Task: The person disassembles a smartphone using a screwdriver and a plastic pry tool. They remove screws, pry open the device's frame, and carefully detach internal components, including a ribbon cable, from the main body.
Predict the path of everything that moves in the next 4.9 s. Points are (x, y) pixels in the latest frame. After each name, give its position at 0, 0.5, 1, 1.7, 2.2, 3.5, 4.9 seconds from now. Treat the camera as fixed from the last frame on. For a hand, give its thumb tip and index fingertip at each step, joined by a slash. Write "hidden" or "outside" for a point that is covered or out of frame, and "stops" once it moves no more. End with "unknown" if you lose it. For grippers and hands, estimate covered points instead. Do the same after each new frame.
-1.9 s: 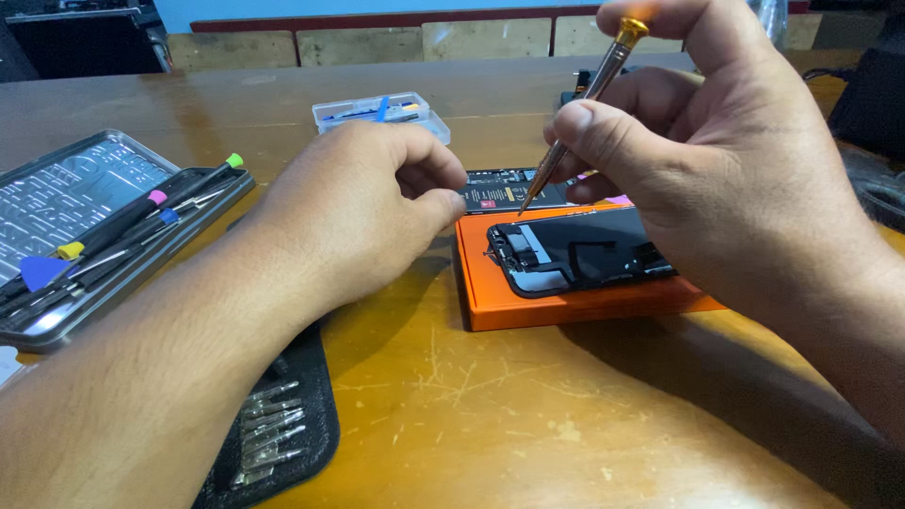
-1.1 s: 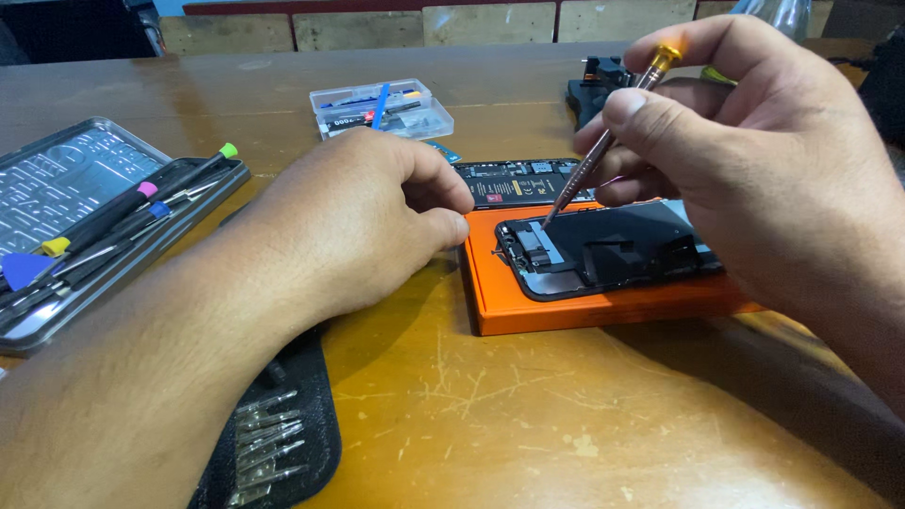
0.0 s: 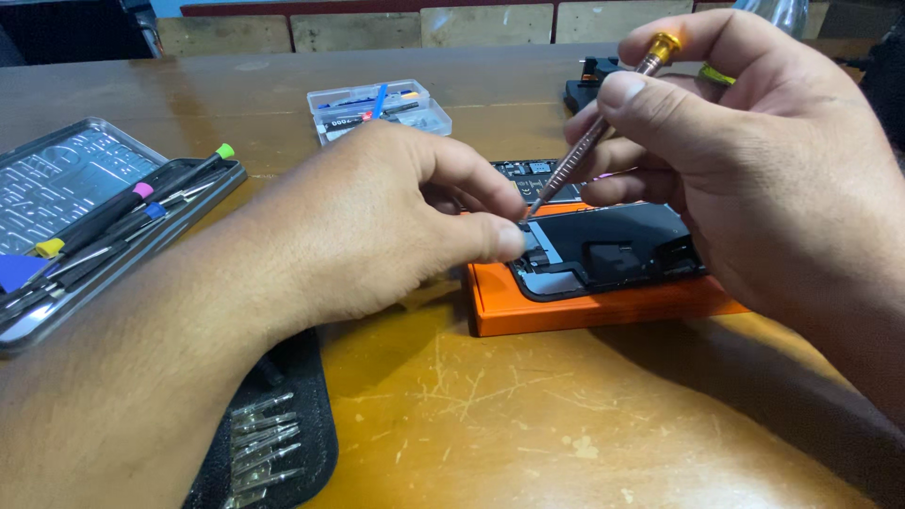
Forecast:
copper precision screwdriver with gold cap: (595, 130) (593, 115) (597, 117) (601, 132) (575, 147) (598, 110) (567, 117)
left hand: (525, 244)/(522, 222) (413, 258)/(411, 242) (412, 285)/(422, 262) (467, 216)/(456, 204) (470, 234)/(464, 225) (444, 265)/(431, 267) (498, 200)/(495, 200)
right hand: (630, 82)/(632, 52) (626, 70)/(634, 41) (624, 74)/(640, 39) (619, 101)/(631, 58) (591, 118)/(600, 75) (622, 75)/(645, 37) (591, 86)/(598, 43)

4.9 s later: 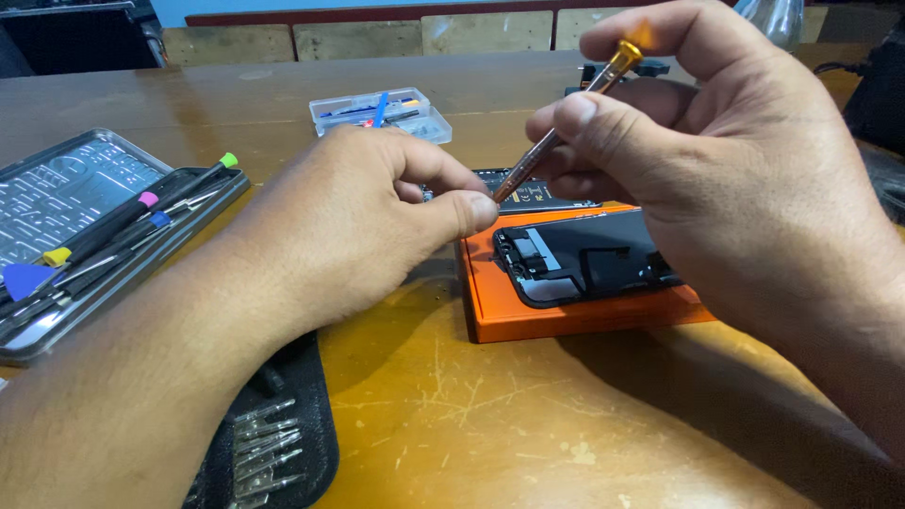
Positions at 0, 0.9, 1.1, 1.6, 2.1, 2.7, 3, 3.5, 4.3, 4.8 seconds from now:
copper precision screwdriver with gold cap: (560, 127) (595, 140) (602, 134) (623, 175) (620, 237) (626, 298) (629, 294) (624, 304) (639, 290) (629, 325)
black phone display panel: (601, 256) (601, 256) (601, 256) (629, 258) (615, 261) (611, 255) (617, 259) (627, 261) (615, 266) (622, 267)
left hand: (493, 208)/(491, 208) (427, 258)/(415, 261) (428, 245)/(418, 249) (549, 331)/(500, 175) (558, 325)/(508, 198) (560, 321)/(517, 205) (568, 321)/(510, 209) (557, 316)/(516, 202) (568, 337)/(519, 202) (567, 342)/(517, 208)
right hand: (583, 97)/(590, 55) (614, 109)/(623, 61) (624, 100)/(628, 58) (661, 146)/(666, 113) (649, 223)/(656, 193) (644, 300)/(674, 305) (642, 298)/(657, 291) (639, 325)/(622, 317) (621, 295)/(630, 299) (590, 342)/(615, 331)

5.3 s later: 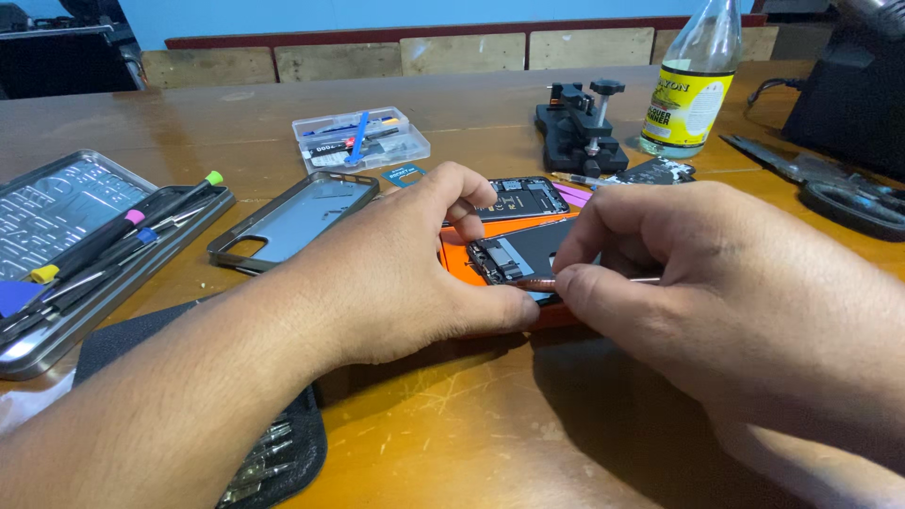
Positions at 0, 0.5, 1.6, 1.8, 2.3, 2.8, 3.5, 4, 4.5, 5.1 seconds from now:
copper precision screwdriver with gold cap: (580, 284) (622, 172) hidden hidden hidden hidden hidden hidden hidden hidden
black phone display panel: (563, 254) (579, 250) (546, 226) (538, 215) (502, 238) (488, 227) (495, 259) (510, 271) (529, 259) (524, 266)
left hand: (526, 323)/(479, 204) (538, 328)/(486, 189) (520, 261)/(463, 153) (502, 243)/(450, 143) (382, 66)/(521, 205) (388, 107)/(537, 198) (415, 101)/(543, 232) (407, 90)/(438, 201) (186, 154)/(183, 172) (111, 228)/(69, 243)
right hand: (573, 283)/(588, 283) (642, 173)/(636, 168) (592, 249)/(554, 159) (555, 299)/(520, 188) (549, 302)/(478, 171) (573, 272)/(487, 142) (588, 295)/(515, 173) (573, 319)/(531, 194) (575, 299)/(559, 208) (580, 297)/(563, 216)

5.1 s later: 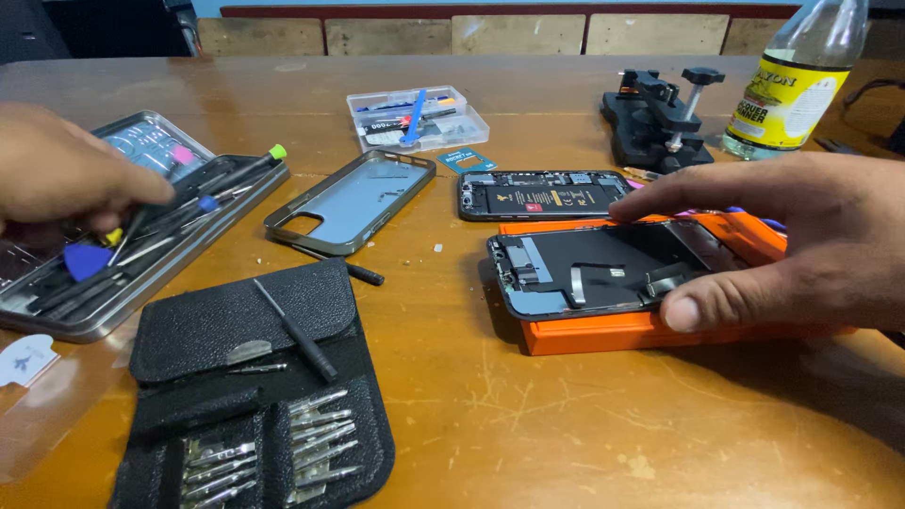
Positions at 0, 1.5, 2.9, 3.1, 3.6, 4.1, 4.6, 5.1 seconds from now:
black screwdriver with pink cap: (153, 202) (15, 225) hidden hidden (160, 238) (151, 201) (538, 150) (675, 223)
left hand: (172, 194)/(131, 206) (108, 185)/(108, 193) (114, 196)/(117, 201) (160, 241)/(140, 228) (177, 235)/(154, 240) (149, 236)/(132, 227) (514, 173)/(521, 122) (561, 341)/(524, 225)
right hand: (662, 309)/(642, 218) (190, 274)/(144, 248) (190, 265)/(163, 242) (202, 236)/(152, 213) (308, 180)/(288, 151) (373, 161)/(364, 143) (601, 145)/(596, 142) (730, 233)/(696, 221)

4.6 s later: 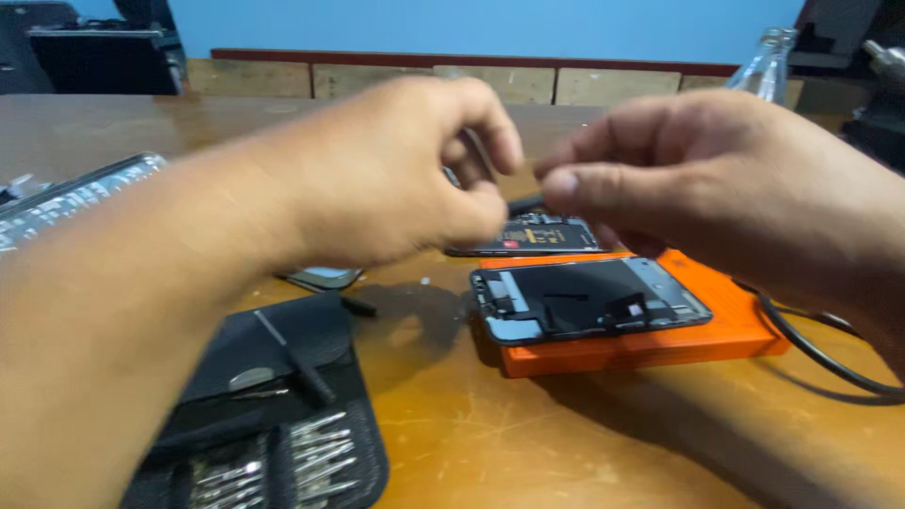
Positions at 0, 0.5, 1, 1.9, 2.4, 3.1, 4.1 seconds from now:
black screwdriver with pink cap: (520, 206) (628, 261) (623, 332) (633, 323) (642, 348) (638, 340) (639, 328)
left hand: (501, 217)/(506, 173) (544, 367)/(510, 261) (579, 373)/(505, 264) (581, 371)/(501, 299) (584, 371)/(498, 323) (591, 370)/(505, 319) (599, 374)/(506, 314)
right hand: (576, 194)/(572, 189) (690, 270)/(662, 259) (655, 331)/(637, 316) (648, 354)/(639, 336) (623, 366)/(621, 337) (635, 357)/(632, 330) (641, 351)/(637, 337)

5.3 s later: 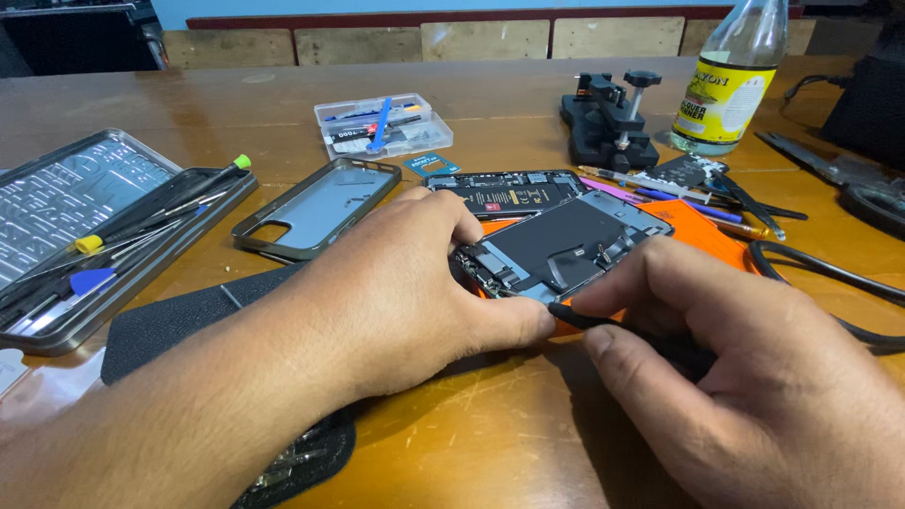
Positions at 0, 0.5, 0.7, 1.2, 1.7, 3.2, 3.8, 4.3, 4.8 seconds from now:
black screwdriver with pink cap: (608, 329) (608, 328) (606, 305) (601, 299) (601, 299) (588, 281) (599, 304) (597, 315) (585, 316)
left hand: (548, 329)/(466, 251) (550, 336)/(466, 260) (554, 331)/(462, 267) (553, 330)/(466, 272) (555, 333)/(465, 263) (559, 333)/(469, 279) (561, 329)/(472, 278) (556, 329)/(471, 269) (561, 335)/(472, 270)
right hand: (605, 349)/(596, 312) (604, 344)/(597, 313) (610, 330)/(606, 297) (594, 325)/(594, 310) (605, 324)/(595, 292) (610, 283)/(593, 271) (611, 306)/(604, 281) (601, 317)/(603, 299) (603, 331)/(595, 305)

